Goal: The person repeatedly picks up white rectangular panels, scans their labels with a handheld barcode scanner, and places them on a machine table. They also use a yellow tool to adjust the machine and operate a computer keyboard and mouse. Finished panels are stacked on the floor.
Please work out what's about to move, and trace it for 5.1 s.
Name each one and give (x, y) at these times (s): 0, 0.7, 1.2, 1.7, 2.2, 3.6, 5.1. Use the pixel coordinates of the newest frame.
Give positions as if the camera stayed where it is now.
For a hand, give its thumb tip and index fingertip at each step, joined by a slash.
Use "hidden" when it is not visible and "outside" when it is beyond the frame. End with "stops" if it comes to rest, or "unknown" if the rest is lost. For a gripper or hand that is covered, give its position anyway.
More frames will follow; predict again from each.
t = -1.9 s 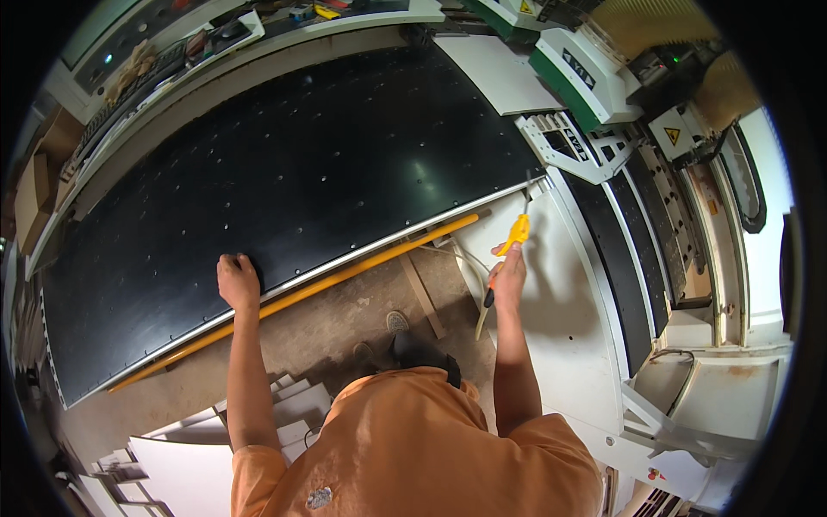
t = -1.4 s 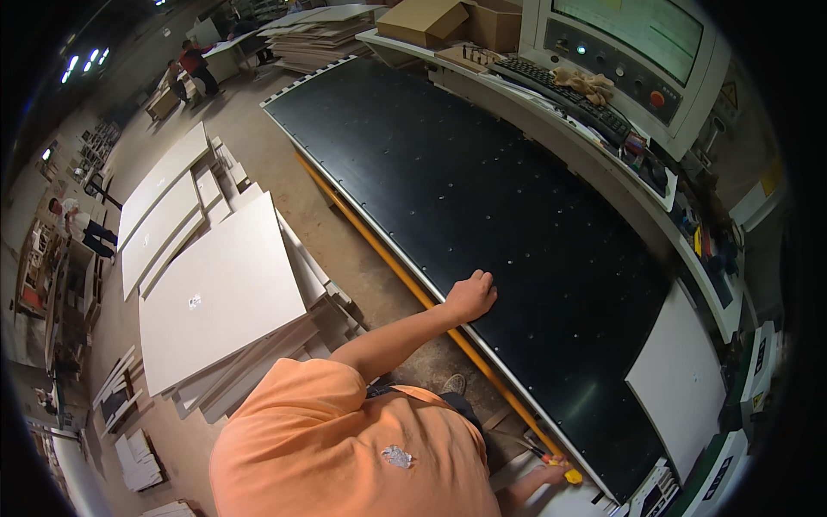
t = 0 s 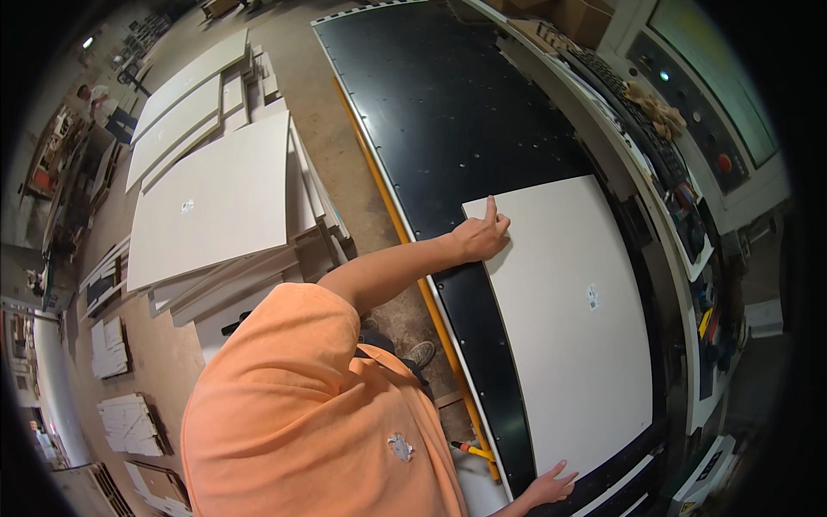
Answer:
white panel with corner holes: (571, 323) (444, 158) (402, 111) (409, 90) (409, 90) (409, 90) (447, 114)
plain white labelled panel: (213, 204) (212, 213) (216, 229) (259, 244) (457, 278) (548, 335) (677, 371)
left hand: (505, 239)/(499, 217) (277, 240)/(288, 261) (299, 272)/(304, 291) (206, 303)/(216, 308) (334, 265)/(328, 281) (471, 224)/(470, 230) (491, 210)/(486, 190)
right hand: (565, 462)/(578, 474) (464, 270)/(482, 244) (402, 196)/(423, 182) (396, 265)/(401, 272) (531, 459)/(519, 458) outside (719, 380)/(742, 385)

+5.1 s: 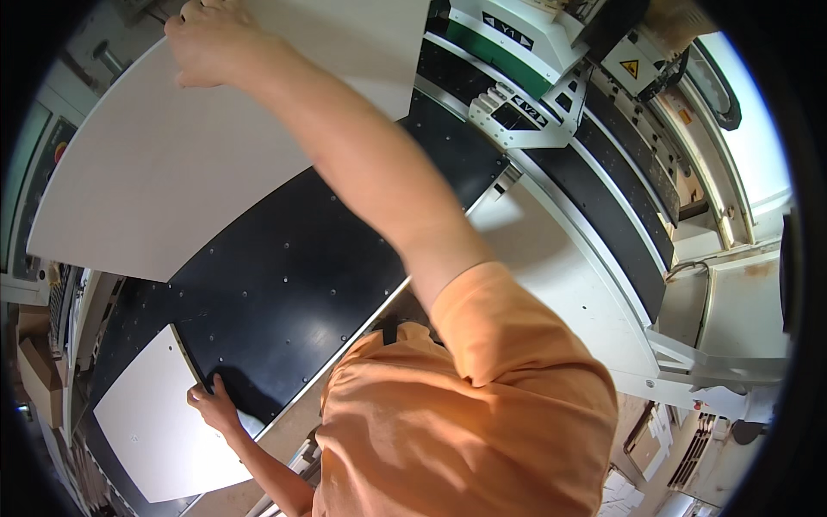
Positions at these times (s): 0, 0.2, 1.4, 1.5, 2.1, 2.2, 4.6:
plain white labelled panel: (213, 145) (210, 141) (234, 249) (265, 242) (249, 247) (249, 247) (237, 269)
left hand: (200, 381)/(189, 388) (208, 391)/(199, 391) (187, 416)/(193, 416) (152, 410)/(162, 412) (105, 206)/(100, 210) (106, 207)/(100, 211) (196, 421)/(197, 430)
right hand: (194, 80)/(196, 33) (169, 70)/(184, 23) (345, 162)/(324, 156) (384, 245)/(361, 222) (131, 171)/(122, 153) (133, 171)/(124, 154) (323, 322)/(287, 287)

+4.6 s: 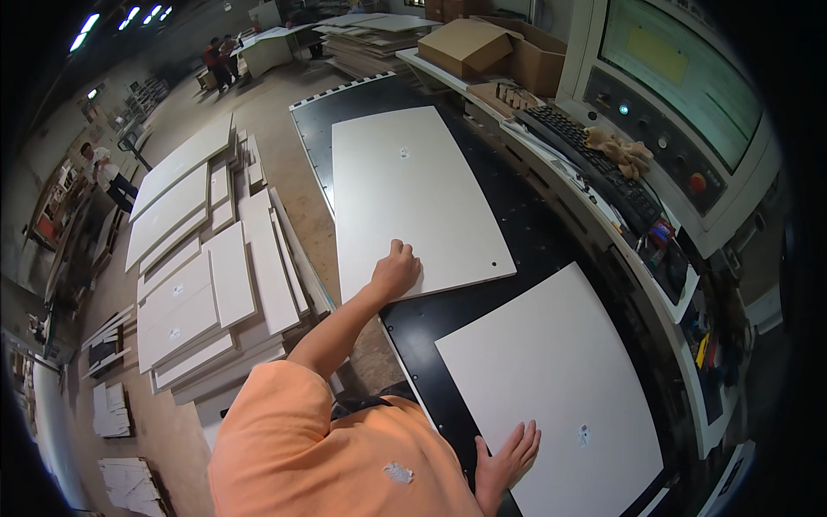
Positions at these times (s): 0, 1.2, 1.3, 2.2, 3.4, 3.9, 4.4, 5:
white panel with corner holes: (407, 200) (407, 200) (407, 200) (432, 248) (246, 418) (134, 408) (157, 511) outside
plain white labelled panel: (562, 398) (629, 440) (630, 445) (625, 441) outside hidden hidden hidden
left hand: (418, 261)/(408, 255) (406, 247)/(396, 242) (405, 246)/(395, 242) (410, 309)/(407, 296) (186, 497)/(193, 487) (153, 492)/(162, 497) outside outside
right hand: (481, 444)/(525, 426) (544, 453)/(586, 444) (549, 462)/(589, 453) (561, 484)/(599, 472) (347, 485)/(342, 486) (192, 420)/(207, 416) (152, 479)/(159, 475) outside/(150, 516)

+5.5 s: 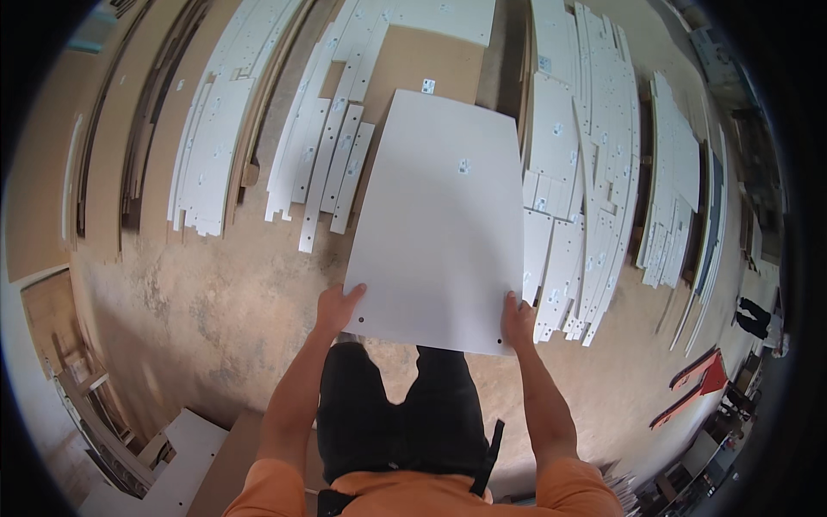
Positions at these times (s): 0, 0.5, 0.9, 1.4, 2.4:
white panel with corner holes: (442, 220) (439, 183) (430, 158) (421, 146) (411, 153)
narrow white drilled strip: (353, 177) (355, 171) (344, 168) (364, 181) (495, 233)
left hand: (362, 288)/(349, 302) (352, 229)/(336, 227) (319, 261)/(303, 257) (341, 285)/(322, 280) (341, 209)/(331, 203)
right hand: (510, 294)/(513, 309) (494, 260)/(492, 280) (461, 233)/(482, 246) (450, 221)/(476, 221) (470, 270)/(479, 266)

